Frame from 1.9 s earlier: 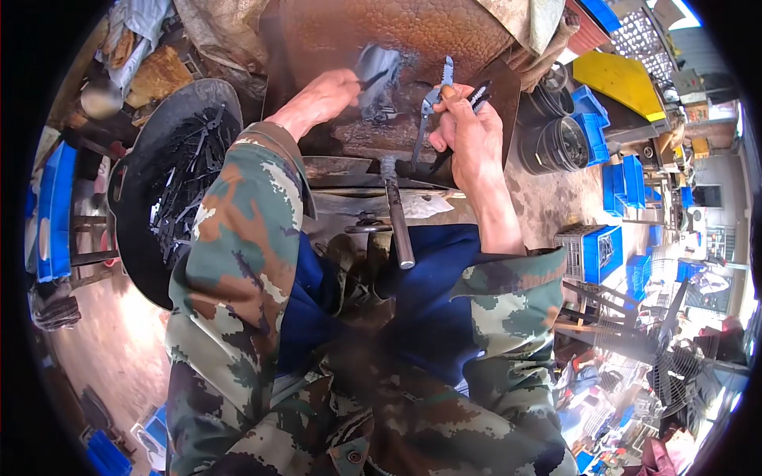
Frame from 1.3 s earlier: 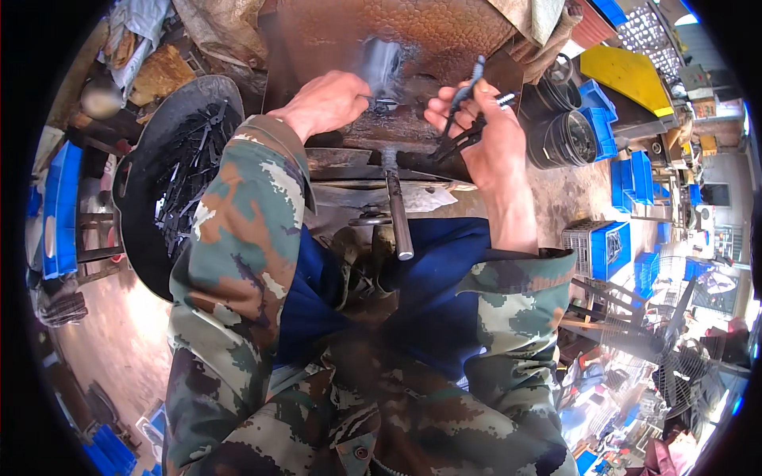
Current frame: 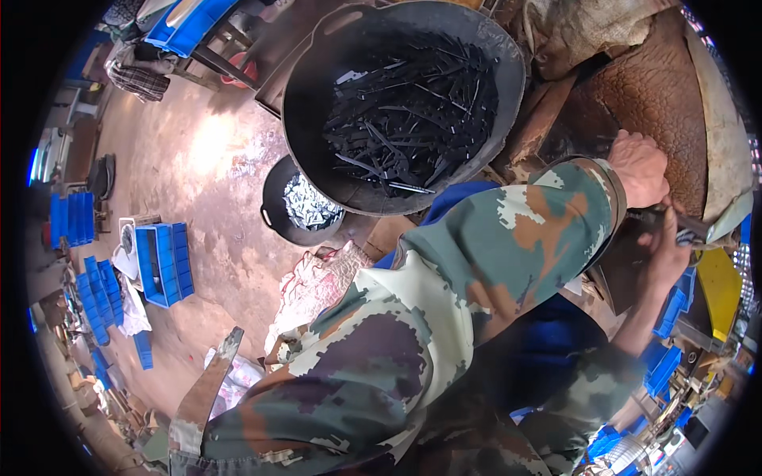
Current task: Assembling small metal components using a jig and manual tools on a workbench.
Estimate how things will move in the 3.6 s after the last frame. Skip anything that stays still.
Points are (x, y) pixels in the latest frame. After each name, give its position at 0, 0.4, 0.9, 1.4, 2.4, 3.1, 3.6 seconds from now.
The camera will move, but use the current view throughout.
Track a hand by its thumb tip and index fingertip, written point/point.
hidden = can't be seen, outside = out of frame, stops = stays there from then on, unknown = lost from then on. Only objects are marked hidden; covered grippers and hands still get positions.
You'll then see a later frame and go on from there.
hinged jig with steel rod lever: (679, 223) (700, 185) (676, 176) stops
bunch of dark metal plier blanks: (685, 238) (707, 201) (700, 184) (696, 181) stops
flat dark metal plier blank: hidden hidden hidden hidden (361, 94) (380, 61) (392, 70)
left hand: (662, 190)/(654, 172) (671, 195)/(666, 182) (592, 134)/(596, 119) (376, 176)/(424, 129) (368, 111)/(375, 94) (392, 70)/(397, 62) (391, 84)/(398, 73)
right hand: (673, 211)/(672, 203) (689, 172)/(685, 170) (683, 158)/(675, 157) stops

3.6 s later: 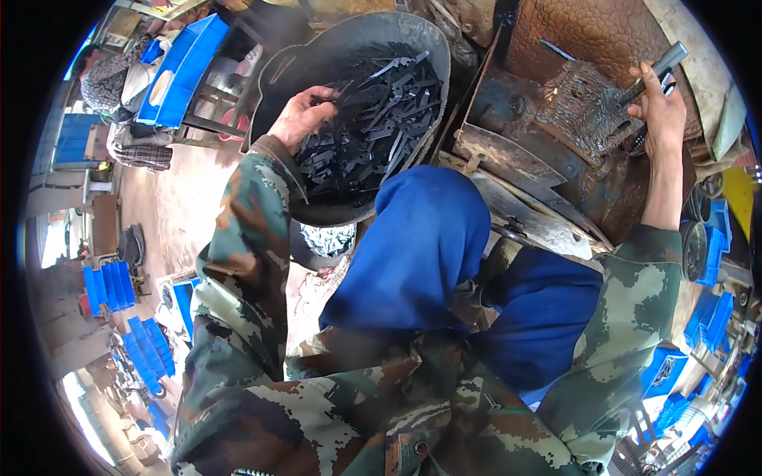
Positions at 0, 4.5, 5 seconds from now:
flat dark metal plier blank: (329, 98) (538, 70) (534, 64)
left hand: (330, 110)/(337, 97) (522, 100)/(516, 96) (515, 95)/(512, 88)

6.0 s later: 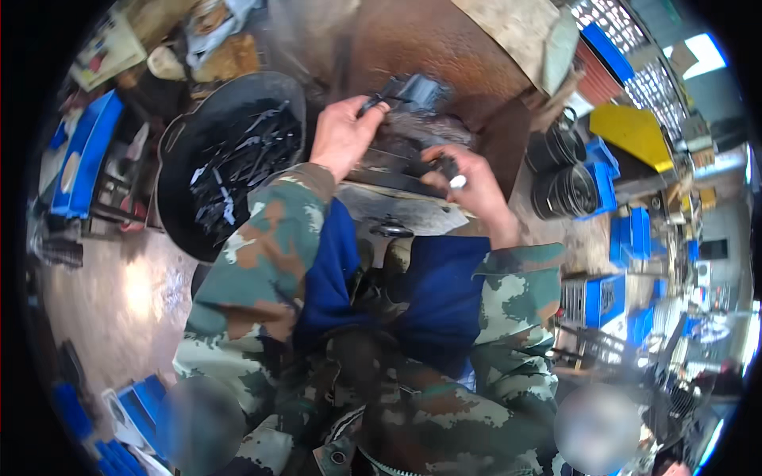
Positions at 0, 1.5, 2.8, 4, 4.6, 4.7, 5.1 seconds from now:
hinged jig with steel rod lever: (450, 170) (417, 209) (417, 209) (463, 76) (459, 71) (465, 70) (463, 61)
bunch of dark metal plier blanks: (438, 167) (473, 117) (485, 135) (488, 71) (482, 64) (488, 65) (480, 63)
flat dark metal plier blank: (373, 102) (425, 90) hidden (387, 70) stops
flat dark metal plier blank: hidden (419, 82) (386, 91) (423, 61) (393, 59) (367, 47) (267, 118)
left hand: (381, 107)/(378, 109) (428, 104)/(429, 114) (380, 101)/(375, 99) (412, 74)/(409, 74) (392, 66)/(389, 71) (361, 64)/(362, 69) (258, 121)/(251, 119)
right hand: (427, 178)/(428, 159) (453, 102)/(449, 100) (462, 129)/(460, 137) (458, 67)/(461, 69) (460, 57)/(463, 59) (465, 57)/(467, 59) (454, 57)/(457, 62)

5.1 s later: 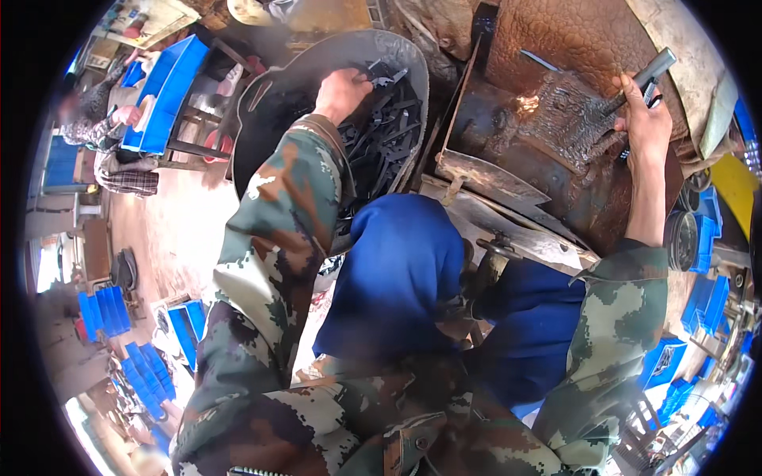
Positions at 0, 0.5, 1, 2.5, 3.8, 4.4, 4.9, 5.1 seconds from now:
hinged jig with steel rod lever: (633, 84) (631, 88) (632, 88) (645, 72) (643, 90) (651, 79) (646, 84) (639, 84)
flat dark metal plier blank: (381, 81) (347, 85) hidden (647, 91) (646, 133) (618, 93) (643, 127) (642, 123)
left hand: (369, 83)/(360, 79) (350, 96)/(342, 96) (354, 108)/(360, 96) (627, 106)/(614, 102) (630, 144)/(613, 147) (625, 113)/(615, 131) (627, 139)/(610, 134) (627, 138)/(609, 132)

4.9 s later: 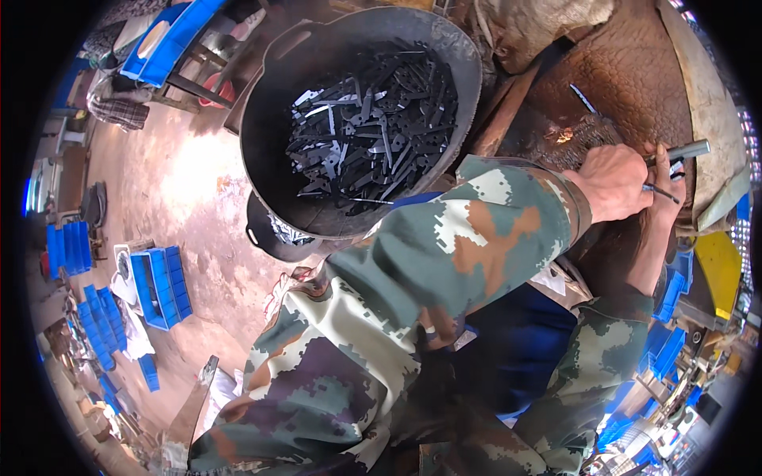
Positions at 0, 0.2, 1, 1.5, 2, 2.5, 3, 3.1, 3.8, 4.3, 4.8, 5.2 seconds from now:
hinged jig with steel rod lever: (671, 155) (664, 152) (653, 187) (552, 298) (557, 292) (557, 292) (557, 292) (557, 292) (557, 292) (558, 281) (645, 230) (648, 180)
bunch of dark metal plier blanks: (676, 170) (673, 168) (662, 200) (559, 282) (639, 236) (650, 238) (649, 250) (649, 248) (647, 272) (640, 254) (631, 235) (672, 168)
flat dark metal plier blank: (583, 99) (583, 99) hidden hidden (588, 161) (633, 201) (623, 219) (621, 218) hidden hidden hidden hidden
flat dark metal plier blank: (660, 192) (659, 188) (652, 143) (618, 145) (590, 148) (640, 192) (587, 175) (581, 172) (593, 108) stops
flat dark metal plier blank: hidden hidden hidden hidden hidden (639, 186) (587, 170) (582, 167) (586, 137) (567, 111) (590, 73) (614, 120)
left hand: (644, 198)/(629, 187) (644, 197)/(629, 186) (641, 159)/(632, 150) (592, 158)/(578, 150) (577, 156)/(570, 153) (629, 201)/(614, 207) (562, 163)/(561, 168) (560, 160)/(562, 159) (572, 140)/(561, 134) (555, 118)/(547, 124) (579, 88)/(578, 87) (591, 137)/(593, 129)
right hand: (660, 147)/(659, 146) (659, 147)/(658, 143) (645, 180)/(642, 178) (552, 288)/(550, 264) (630, 220)/(623, 211) (649, 213)/(641, 206) (645, 228)/(633, 226) (646, 227)/(633, 225) (649, 249)/(636, 247) (541, 293)/(546, 268) (614, 230)/(623, 218) (644, 154)/(639, 162)

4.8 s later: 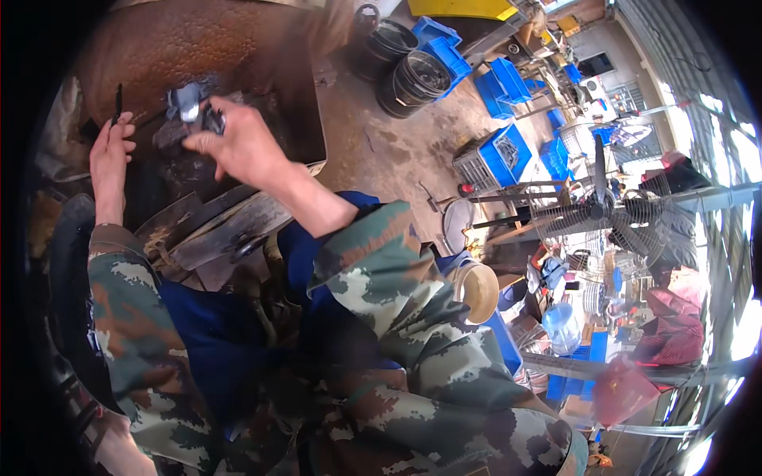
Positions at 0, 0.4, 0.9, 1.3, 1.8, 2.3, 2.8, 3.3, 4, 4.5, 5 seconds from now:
hinged jig with steel rod lever: (188, 114) (203, 72) (199, 46) (192, 50) (195, 51) (196, 49) (193, 54) (193, 50) (191, 45) (189, 37) (203, 37)
bunch of dark metal plier blanks: (213, 120) (216, 34) (224, 30) (214, 29) (216, 29) (218, 28) (213, 33) (214, 30) (205, 38) (204, 37) (224, 28)
flat dark metal plier blank: (118, 105) (152, 94) (176, 81) (66, 245) (94, 305) (83, 319) (69, 299) (75, 287) (114, 87) (155, 85) (194, 74)
flat dark metal plier blank: hidden hidden hidden hidden hidden hidden (84, 295) (81, 292) (127, 88) (163, 80) (199, 72)
left hand: (120, 124)/(128, 117) (154, 126)/(155, 118) (165, 106)/(166, 102) (75, 258)/(73, 262) (103, 317)/(93, 311) (91, 324)/(84, 323) (82, 313)/(80, 312) (84, 297)/(84, 293) (123, 122)/(126, 117) (166, 99)/(172, 103) (189, 102)/(190, 106)
right hand: (191, 146)/(194, 128) (186, 68)/(201, 71) (195, 45)/(202, 43) (188, 43)/(196, 49) (188, 43)/(196, 46) (190, 46)/(200, 43) (186, 47)/(194, 50) (188, 45)/(195, 50) (180, 52)/(188, 51) (184, 51)/(195, 48) (197, 42)/(204, 39)

